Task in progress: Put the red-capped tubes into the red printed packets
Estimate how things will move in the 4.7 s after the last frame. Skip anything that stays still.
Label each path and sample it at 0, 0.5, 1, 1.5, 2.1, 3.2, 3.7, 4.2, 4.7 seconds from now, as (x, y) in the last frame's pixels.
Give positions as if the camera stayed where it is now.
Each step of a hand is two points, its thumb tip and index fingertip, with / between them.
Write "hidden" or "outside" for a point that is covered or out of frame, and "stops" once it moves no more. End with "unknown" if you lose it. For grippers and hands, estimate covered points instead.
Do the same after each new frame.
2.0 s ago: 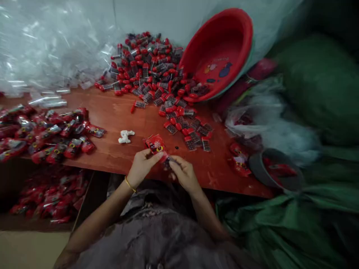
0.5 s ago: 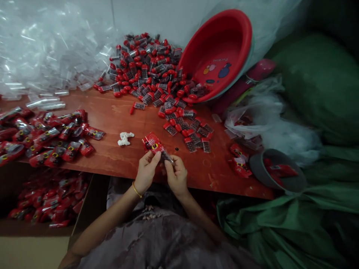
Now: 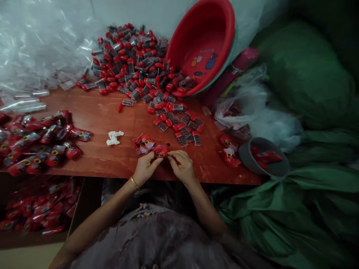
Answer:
red printed packet: (160, 150) (164, 154) (165, 154) (165, 155) (165, 154) (166, 158) (147, 157) hidden hidden
red-capped tube: (163, 152) (165, 155) (165, 155) (165, 156) (165, 155) (166, 159) (147, 158) hidden hidden
left hand: (162, 159)/(162, 161) (164, 161)/(166, 154) (163, 161)/(164, 155) (161, 164)/(164, 156) (160, 161)/(161, 156) (162, 161)/(163, 157) (146, 162)/(147, 159) (62, 136)/(47, 129) (145, 143)/(147, 140)
right hand: (169, 156)/(165, 155) (170, 157)/(168, 159) (169, 159)/(166, 158) (162, 162)/(161, 159) (161, 162)/(161, 159) (163, 161)/(162, 157) (162, 164)/(159, 157) (171, 154)/(171, 147) (172, 153)/(171, 148)

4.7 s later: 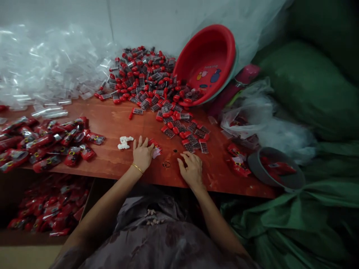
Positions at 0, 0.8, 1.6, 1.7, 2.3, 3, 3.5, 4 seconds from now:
red-capped tube: hidden hidden (195, 136) (187, 147) (171, 163) (163, 154) (158, 156) hidden
left hand: (154, 149)/(155, 146) (158, 148)/(157, 150) (156, 139)/(154, 144) (156, 140)/(154, 145) (162, 149)/(160, 150) (163, 149)/(162, 149) (161, 153)/(160, 156) (98, 129)/(105, 130)
right hand: (180, 160)/(179, 154) (165, 148)/(165, 157) (194, 140)/(193, 136) (190, 148)/(186, 144) (173, 162)/(169, 161) (168, 155)/(166, 154) (158, 157)/(164, 161) (186, 150)/(187, 144)

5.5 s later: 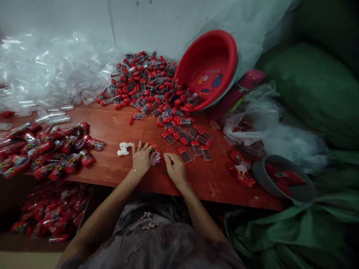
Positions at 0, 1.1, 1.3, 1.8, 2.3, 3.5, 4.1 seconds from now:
red printed packet: (155, 153) (169, 142) (168, 145) (163, 150) (160, 153) (157, 152) (158, 148)
red-capped tube: (185, 155) (185, 155) (185, 155) (185, 155) (188, 158) (166, 163) (165, 160)
left hand: (154, 152)/(155, 148) (157, 151)/(155, 151) (157, 151)/(152, 140) (167, 152)/(164, 154) (162, 150)/(160, 154) (163, 156)/(162, 157) (161, 158)/(163, 160)
right hand: (166, 156)/(162, 155) (172, 147)/(170, 155) (175, 146)/(174, 155) (169, 153)/(167, 162) (187, 160)/(185, 155) (166, 167)/(163, 162) (166, 163)/(162, 163)

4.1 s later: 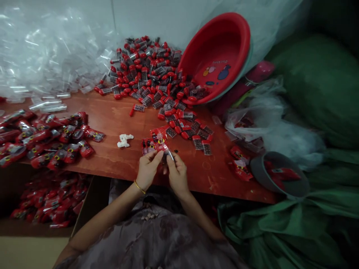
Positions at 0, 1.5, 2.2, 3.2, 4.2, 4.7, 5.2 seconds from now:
red printed packet: (160, 140) (159, 144) (162, 142) (188, 158) (187, 158) (186, 152) (175, 145)
red-capped tube: (168, 152) (164, 158) (166, 154) (184, 159) (181, 159) (176, 159) (168, 163)
left hand: (163, 151)/(164, 153) (171, 153)/(173, 155) (164, 152)/(164, 161) (180, 163)/(185, 157) (177, 159)/(179, 157) (181, 164)/(179, 167) (174, 169)/(173, 170)
right hand: (168, 156)/(163, 156) (166, 159)/(161, 159) (168, 158)/(165, 159) (182, 163)/(181, 161) (180, 162)/(178, 159) (186, 151)/(183, 155) (175, 143)/(178, 153)

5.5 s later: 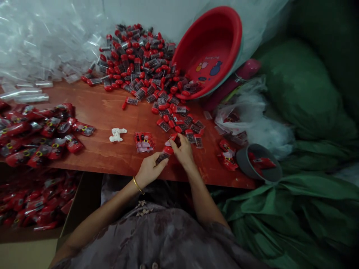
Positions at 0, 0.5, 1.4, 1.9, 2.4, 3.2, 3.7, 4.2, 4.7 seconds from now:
red printed packet: (172, 140) (172, 141) (179, 141) (174, 148) (167, 146) (169, 148) (169, 152) (167, 147) (166, 142)
red-capped tube: (164, 155) (172, 154) (191, 156) (188, 153) (180, 158) (177, 168) (176, 166) (178, 157) (175, 152)
left hand: (167, 159)/(167, 159) (167, 162)/(168, 151) (176, 141)/(172, 144) (182, 151)/(175, 153) (173, 146)/(167, 151) (169, 144)/(163, 150) (172, 148)/(169, 152) (175, 154)/(170, 149) (172, 151)/(169, 151)
right hand: (170, 140)/(173, 134) (172, 156)/(172, 151) (184, 154)/(187, 153) (178, 153)/(183, 152) (178, 160)/(175, 155) (182, 167)/(176, 164) (178, 163)/(174, 164) (176, 156)/(173, 156) (175, 155)/(173, 156)

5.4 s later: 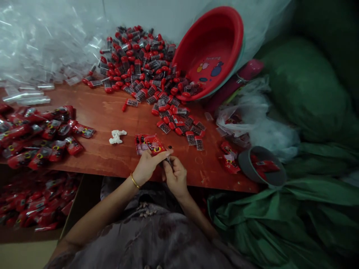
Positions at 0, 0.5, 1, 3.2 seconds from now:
left hand: (172, 153)/(170, 153) (168, 152)/(168, 157) (167, 154)/(166, 160) unknown

